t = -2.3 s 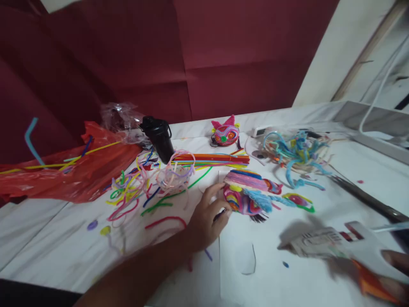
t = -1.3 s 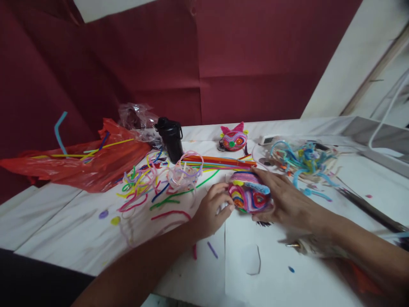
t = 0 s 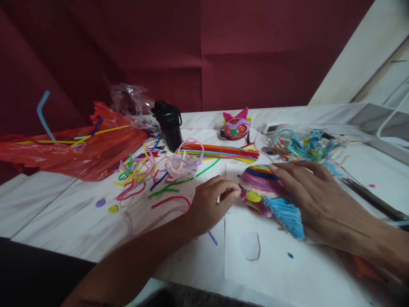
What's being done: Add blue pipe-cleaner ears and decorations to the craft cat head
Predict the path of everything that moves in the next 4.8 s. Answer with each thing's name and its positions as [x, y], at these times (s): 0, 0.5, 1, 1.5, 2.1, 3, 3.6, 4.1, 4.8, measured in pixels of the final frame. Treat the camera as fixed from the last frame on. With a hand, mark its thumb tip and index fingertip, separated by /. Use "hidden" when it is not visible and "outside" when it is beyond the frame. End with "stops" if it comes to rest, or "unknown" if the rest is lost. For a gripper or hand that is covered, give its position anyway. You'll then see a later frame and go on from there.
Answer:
dark purple tassel: [228, 208] [227, 213] [228, 213] [228, 213] [231, 211] [238, 202] [237, 208] stops
left hand: [237, 192]/[240, 194] [239, 194]/[242, 195] [241, 194]/[244, 194] [243, 197]/[247, 194] [246, 197]/[249, 194] [254, 214]/[248, 191] [261, 230]/[252, 187] [261, 230]/[250, 172] [256, 225]/[249, 168]
right hand: [275, 204]/[268, 168] [276, 203]/[265, 171] [276, 202]/[266, 171] [278, 204]/[267, 174] [277, 203]/[264, 174] [277, 206]/[267, 174] [275, 206]/[266, 175] [272, 210]/[267, 174] [270, 212]/[266, 173]

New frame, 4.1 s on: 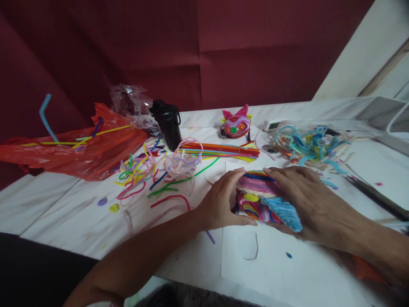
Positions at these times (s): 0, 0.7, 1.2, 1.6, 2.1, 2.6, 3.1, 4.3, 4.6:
multicolored pipe-cleaner cat head with blue ears: [260, 198] [260, 198] [260, 198] [261, 198] [260, 196] [260, 196] [261, 196] [260, 193] [259, 190]
small white paper cutout: [212, 175] [212, 175] [212, 175] [213, 175] [241, 182] [239, 185] [240, 184] hidden hidden
left hand: [258, 229]/[247, 171] [253, 224]/[246, 167] [209, 177]/[216, 176] [209, 178]/[210, 183] [233, 181]/[235, 181] [237, 185]/[240, 187] [235, 182]/[238, 184] [248, 224]/[240, 163] [253, 220]/[239, 158]
right hand: [269, 210]/[263, 173] [267, 212]/[263, 173] [267, 210]/[263, 173] [268, 209]/[262, 173] [270, 209]/[261, 172] [270, 208]/[261, 174] [271, 208]/[260, 173] [264, 206]/[255, 164] [264, 204]/[256, 155]

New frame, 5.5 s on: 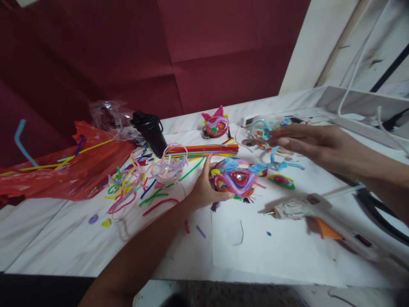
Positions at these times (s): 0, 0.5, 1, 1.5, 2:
multicolored pipe-cleaner cat head with blue ears: [234, 179] [233, 177] [232, 173] [231, 170] [231, 169]
left hand: [235, 199]/[210, 152] [232, 192]/[202, 152] [234, 186]/[198, 152] [231, 183]/[197, 149] [229, 183]/[193, 148]
right hand: [275, 147]/[267, 140] [270, 178]/[264, 176] [273, 180]/[265, 178] [271, 179]/[261, 175] [270, 180]/[260, 175]

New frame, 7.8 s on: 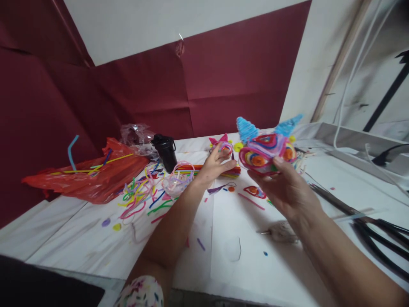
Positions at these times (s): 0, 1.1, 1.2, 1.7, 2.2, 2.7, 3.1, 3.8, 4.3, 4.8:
multicolored pipe-cleaner cat head with blue ears: [267, 153] [290, 167] [291, 167] [299, 165] [297, 171] [302, 186] [302, 203] [310, 219] [308, 218] [300, 208]
dark purple tassel: [216, 189] [220, 188] [221, 189] [223, 184] [235, 175] [235, 192] [231, 204] [222, 227] [227, 228] hidden
left hand: [234, 164]/[230, 151] [235, 187]/[236, 187] [235, 187]/[235, 187] [234, 173]/[234, 175] [246, 158]/[241, 154] [252, 175]/[252, 174] [250, 198]/[253, 200] [259, 221]/[261, 222] [261, 226]/[267, 226] [261, 223]/[257, 213]
right hand: [271, 157]/[266, 150] [297, 173]/[291, 167] [302, 173]/[293, 166] [310, 172]/[299, 163] [313, 179]/[295, 167] [322, 196]/[303, 175] [326, 228]/[305, 189] [337, 251]/[296, 211] [338, 250]/[306, 211] [315, 237]/[294, 201]

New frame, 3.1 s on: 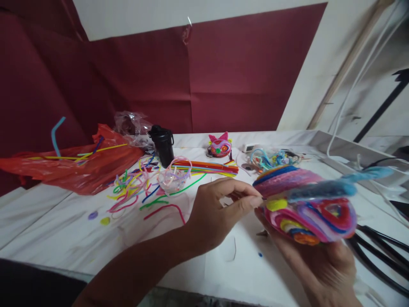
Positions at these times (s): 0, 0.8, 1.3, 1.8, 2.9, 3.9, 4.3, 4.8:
multicolored pipe-cleaner cat head with blue ears: [305, 207] [311, 223] [309, 222] [302, 212] [252, 183] [247, 184] stops
dark purple tassel: [238, 204] [228, 229] [232, 230] hidden [215, 203] [215, 202] [214, 201] [212, 197]
left hand: [259, 200]/[262, 202] [268, 224]/[271, 226] [269, 230]/[276, 230] [268, 227]/[264, 216] [223, 180]/[217, 176] [217, 184]/[214, 166] [216, 185]/[213, 166] [205, 179]/[205, 166]
right hand: [334, 235]/[307, 193] [339, 257]/[294, 214] [342, 257]/[305, 215] [320, 243]/[294, 204] [260, 194]/[250, 188] [253, 195]/[250, 188] [254, 196]/[251, 193] [253, 192]/[248, 191]

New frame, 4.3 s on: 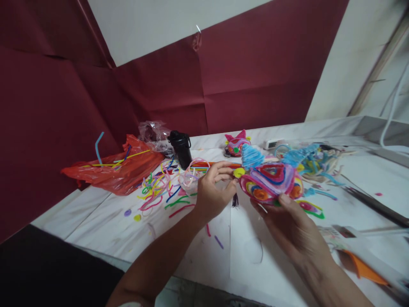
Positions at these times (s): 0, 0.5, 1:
multicolored pipe-cleaner cat head with blue ears: [270, 182] [269, 179] [282, 163]
dark purple tassel: [235, 200] [233, 195] [241, 181]
left hand: [235, 183]/[231, 165] [224, 178]/[223, 165] [209, 177]/[210, 172]
right hand: [279, 195]/[275, 191] [277, 190]/[271, 189] [288, 172]/[282, 168]

